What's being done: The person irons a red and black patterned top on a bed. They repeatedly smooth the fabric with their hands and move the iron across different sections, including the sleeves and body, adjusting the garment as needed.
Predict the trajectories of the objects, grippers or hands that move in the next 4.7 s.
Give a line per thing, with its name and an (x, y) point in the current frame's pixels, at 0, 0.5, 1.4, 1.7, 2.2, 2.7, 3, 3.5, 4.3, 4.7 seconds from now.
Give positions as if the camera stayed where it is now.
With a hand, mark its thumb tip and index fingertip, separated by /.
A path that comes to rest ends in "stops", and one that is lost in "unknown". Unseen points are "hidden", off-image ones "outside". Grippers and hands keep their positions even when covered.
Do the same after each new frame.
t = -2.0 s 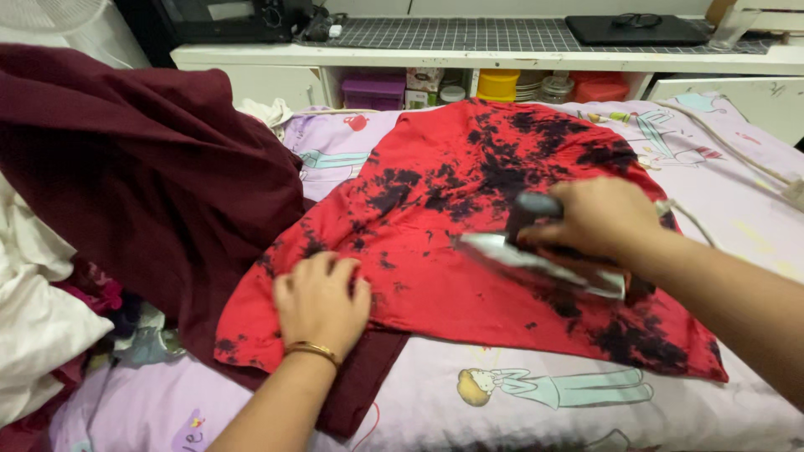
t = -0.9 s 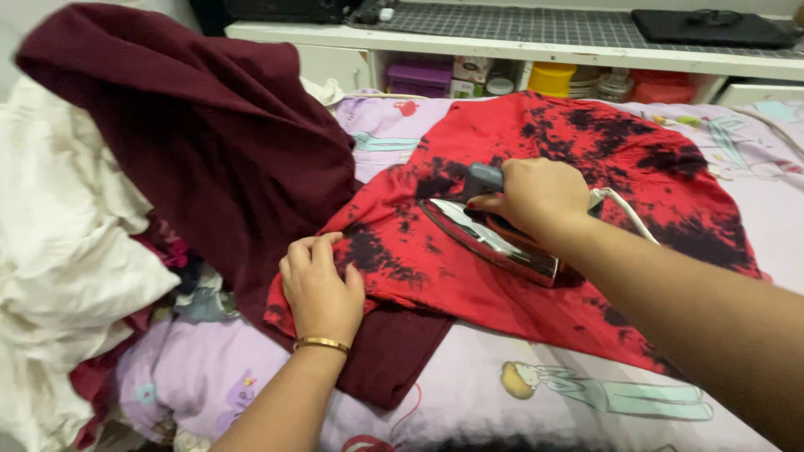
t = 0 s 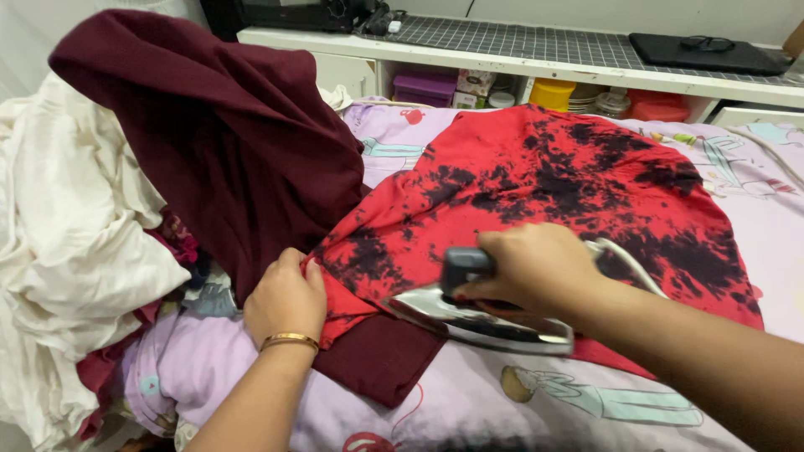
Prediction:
clothes iron: (484, 314) (453, 291) (650, 357) (803, 370) (601, 325) (734, 345) (580, 299) outside outside outside
red and black patterned top: (534, 220) (567, 227) (671, 233) (671, 233) (671, 233) (671, 233) (671, 233) (579, 237) (589, 279) (567, 276)
left hand: (313, 262)/(301, 266) (312, 262)/(300, 268) (376, 269)/(357, 244) (374, 269)/(355, 245) (369, 261)/(355, 246) (372, 261)/(355, 244) (369, 260)/(345, 237) (354, 248)/(331, 236) (396, 257)/(396, 262) (406, 214)/(408, 204)
right hand: (460, 301)/(499, 267) (419, 273)/(462, 253) (588, 331)/(638, 309) (736, 339)/outside (542, 302)/(587, 284) (673, 320)/(724, 304) (520, 271)/(556, 257) outside outside (697, 205)/(687, 203)

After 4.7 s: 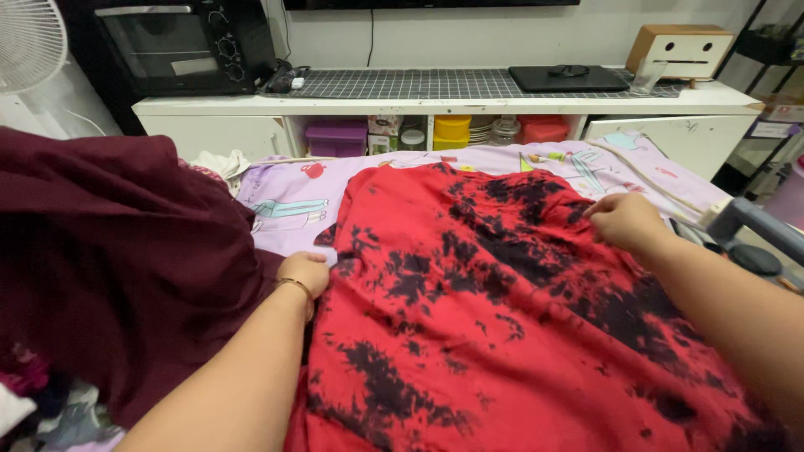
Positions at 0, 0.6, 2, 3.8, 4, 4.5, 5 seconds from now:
clothes iron: (747, 245) (747, 245) (747, 245) (734, 272) (648, 258) (588, 245) (535, 275)
red and black patterned top: (496, 308) (489, 304) (457, 253) (439, 295) stops
left hand: (325, 270)/(328, 257) (367, 227)/(374, 231) (294, 258)/(339, 260) (370, 320)/(360, 288) (353, 300)/(337, 276) (329, 296)/(315, 276) (332, 302)/(314, 273)
right hand: (596, 223)/(588, 221) (550, 225)/(551, 226) (665, 341)/(649, 311) (719, 230)/(749, 212) (639, 229)/(667, 210) (569, 216)/(598, 213) (524, 245)/(552, 233)

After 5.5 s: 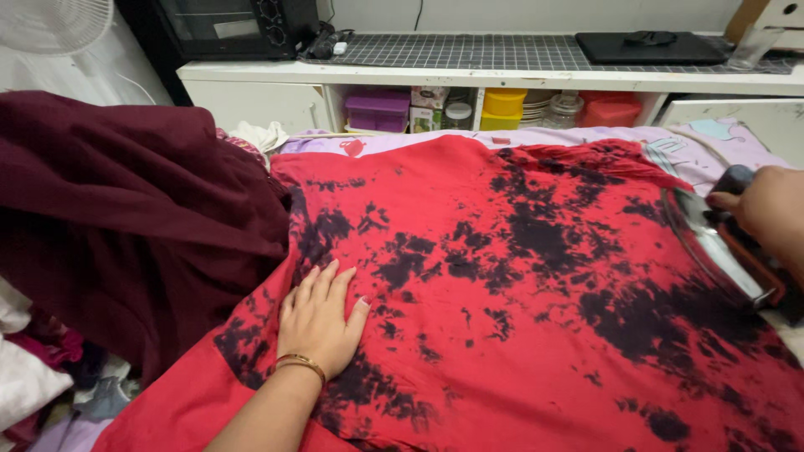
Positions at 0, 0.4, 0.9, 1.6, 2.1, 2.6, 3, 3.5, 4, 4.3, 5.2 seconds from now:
clothes iron: (731, 245) (607, 314) (715, 306) (674, 261) (507, 235) (660, 231) (509, 234) (665, 229) (490, 214) (478, 281) (481, 360)
left hand: (363, 304)/(345, 269) (364, 300)/(347, 265) (366, 298)/(349, 264) (363, 299)/(345, 265) (364, 298)/(345, 265) (364, 296)/(346, 264) (366, 298)/(348, 265) (364, 297)/(347, 264) (361, 298)/(342, 263) (342, 289)/(324, 256) (332, 291)/(321, 263)
right hand: (703, 198)/(759, 197) (590, 271)/(623, 257) (673, 262)/(724, 263) (629, 218)/(670, 208) (485, 209)/(511, 195) (624, 191)/(666, 186) (487, 210)/(503, 197) (637, 187)/(671, 175) (459, 192)/(484, 176) (454, 277)/(470, 241) (462, 349)/(488, 304)

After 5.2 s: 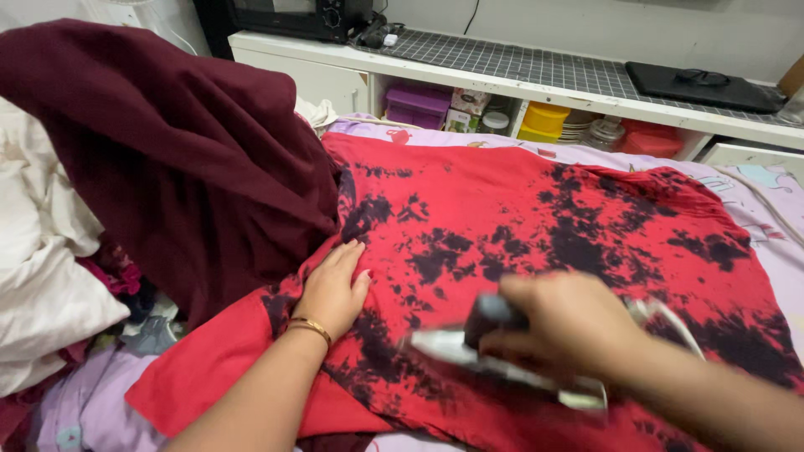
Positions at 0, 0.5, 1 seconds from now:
clothes iron: (509, 355) (536, 311) (696, 324)
left hand: (364, 273)/(358, 245) (357, 300)/(354, 266) (428, 299)/(421, 271)
right hand: (490, 343)/(519, 307) (495, 288)/(532, 268) (668, 284)/(706, 281)

